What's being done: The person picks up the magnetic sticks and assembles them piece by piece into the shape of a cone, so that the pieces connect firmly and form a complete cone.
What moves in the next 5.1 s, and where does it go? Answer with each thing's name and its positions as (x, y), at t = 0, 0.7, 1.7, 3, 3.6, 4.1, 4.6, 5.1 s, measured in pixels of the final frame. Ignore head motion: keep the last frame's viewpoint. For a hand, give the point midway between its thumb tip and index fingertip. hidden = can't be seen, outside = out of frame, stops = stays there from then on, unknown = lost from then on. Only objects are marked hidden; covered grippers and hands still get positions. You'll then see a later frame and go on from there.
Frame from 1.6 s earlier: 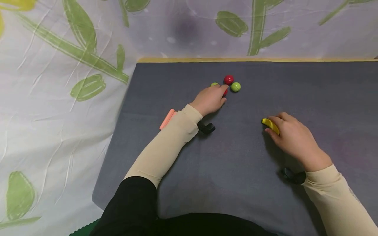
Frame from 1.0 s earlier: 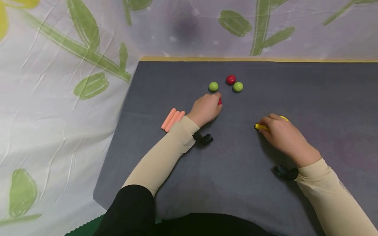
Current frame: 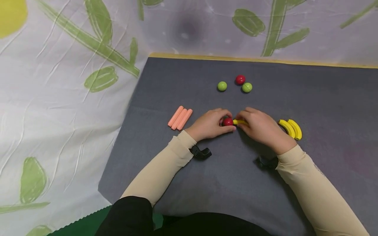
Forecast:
red magnetic ball: (228, 123) (221, 119) (218, 116) (217, 130) (218, 130) (220, 132) (217, 138) (219, 137)
green magnetic ball: (247, 87) (246, 88) (247, 113) (238, 116) (238, 114) (239, 116) (233, 118) (229, 114)
curved yellow magnetic stick: (242, 122) (235, 115) (231, 109) (224, 115) (224, 115) (226, 116) (221, 121) (220, 118)
curved yellow magnetic stick: (289, 128) (289, 128) (289, 128) (281, 123) (272, 123) (251, 118) (245, 119) (244, 114)
left hand: (229, 123) (223, 119) (219, 115) (221, 116) (221, 116) (222, 118) (223, 120) (220, 118)
right hand: (232, 122) (239, 89) (240, 112) (267, 122) (263, 122) (241, 117) (235, 119) (262, 116)

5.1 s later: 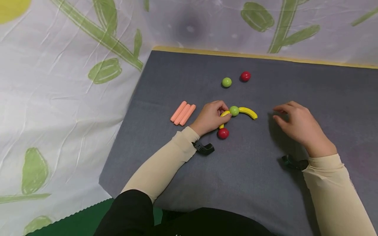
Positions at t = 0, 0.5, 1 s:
right hand: (267, 114) (251, 87) (239, 83)

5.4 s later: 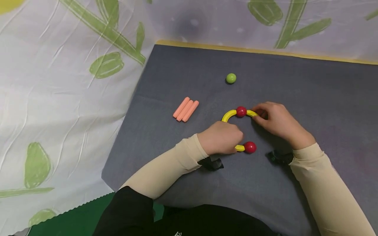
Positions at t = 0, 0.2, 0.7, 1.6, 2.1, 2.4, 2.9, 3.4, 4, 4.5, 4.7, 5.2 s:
red magnetic ball: (250, 147) (252, 141) (254, 136) (253, 138) (251, 139) (250, 139) (246, 141) (244, 142) (235, 148) (229, 145) (224, 141) (221, 138)
red magnetic ball: (241, 112) (243, 113) (244, 114) (244, 113) (242, 114) (240, 114) (236, 116) (237, 118) (242, 122) (244, 124) (245, 126) (246, 127)
green magnetic ball: hidden hidden hidden (225, 130) (223, 131) (222, 133) (218, 135) (216, 136) (216, 129) (218, 121) (220, 114) (222, 112)
curved yellow magnetic stick: (238, 147) (241, 144) (244, 142) (237, 142) (235, 143) (234, 143) (230, 145) (229, 146) (220, 143) (217, 136) (215, 128) (215, 125)
curved yellow magnetic stick: (227, 115) (229, 114) (231, 115) (229, 116) (227, 116) (226, 117) (221, 121) (218, 126) (228, 117) (232, 115) (236, 113) (238, 113)
curved yellow magnetic stick: (253, 114) (255, 117) (256, 121) (254, 122) (252, 122) (250, 123) (246, 125) (246, 125) (245, 140) (243, 139) (238, 140) (236, 140)
straight pink magnetic stick: (191, 111) (191, 111) (191, 111) (200, 109) (206, 109) (207, 109) (237, 105) (239, 110) (246, 115) (249, 117) (251, 118) (251, 120)
straight pink magnetic stick: (181, 107) (181, 107) (181, 107) (181, 107) (181, 107) (181, 107) (181, 107) (181, 107) (181, 107) (181, 107) (182, 107) (189, 98)
left hand: (228, 145) (230, 144) (234, 143) (198, 108) (199, 109) (202, 110) (233, 105) (233, 112) (225, 119) (194, 96) (177, 103) (183, 104)
right hand: (248, 115) (248, 118) (248, 122) (246, 121) (243, 122) (241, 123) (238, 124) (236, 125) (235, 125) (237, 126) stops

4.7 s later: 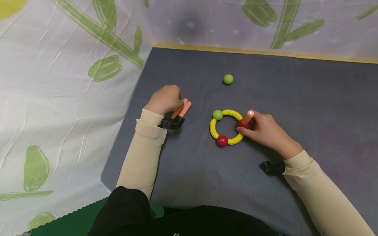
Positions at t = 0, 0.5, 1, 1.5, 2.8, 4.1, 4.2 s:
red magnetic ball: (222, 141) (219, 138) (219, 138) (218, 137) (215, 127) stops
red magnetic ball: (243, 125) (244, 126) (244, 127) (243, 129) (237, 145) (232, 147) (232, 147)
green magnetic ball: (217, 115) (219, 113) (220, 113) (222, 113) (240, 119) (237, 121) (237, 121)
curved yellow magnetic stick: (213, 128) (213, 125) (213, 125) (212, 126) (221, 141) (217, 142) (217, 142)
curved yellow magnetic stick: (233, 113) (235, 113) (235, 114) (237, 114) (226, 117) stops
curved yellow magnetic stick: (236, 140) (234, 139) (234, 139) (233, 140) (246, 134) stops
straight pink magnetic stick: (248, 117) (248, 119) (248, 119) (247, 121) (241, 137) (236, 138) (236, 138)
straight pink magnetic stick: (180, 108) (187, 99) (218, 99) (223, 103) (246, 110) (242, 112) (242, 112)
straight pink magnetic stick: (185, 109) (185, 109) hidden hidden (186, 109) (212, 118) (212, 119)
left hand: (175, 104) (181, 106) (214, 100) (213, 116) (186, 110) (207, 127) (207, 128)
right hand: (235, 127) (236, 128) (236, 129) (235, 130) (238, 122) (237, 111) (237, 104)

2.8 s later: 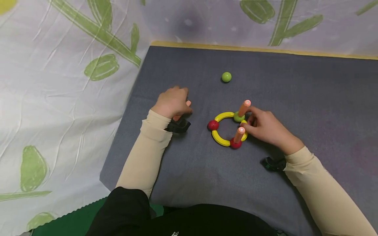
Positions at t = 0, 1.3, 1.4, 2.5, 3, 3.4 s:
green magnetic ball: (226, 77) (226, 77) (226, 77) (245, 92) (239, 103) (229, 110)
straight pink magnetic stick: (244, 108) (240, 111) (240, 111) (240, 111) (237, 113) hidden
straight pink magnetic stick: (184, 108) (210, 117) (210, 117) (209, 117) (216, 117) (218, 118)
left hand: (184, 108) (205, 126) (205, 127) (205, 121) (212, 121) (215, 123)
right hand: (236, 120) (236, 109) (235, 102) (236, 94) (232, 105) (226, 111)

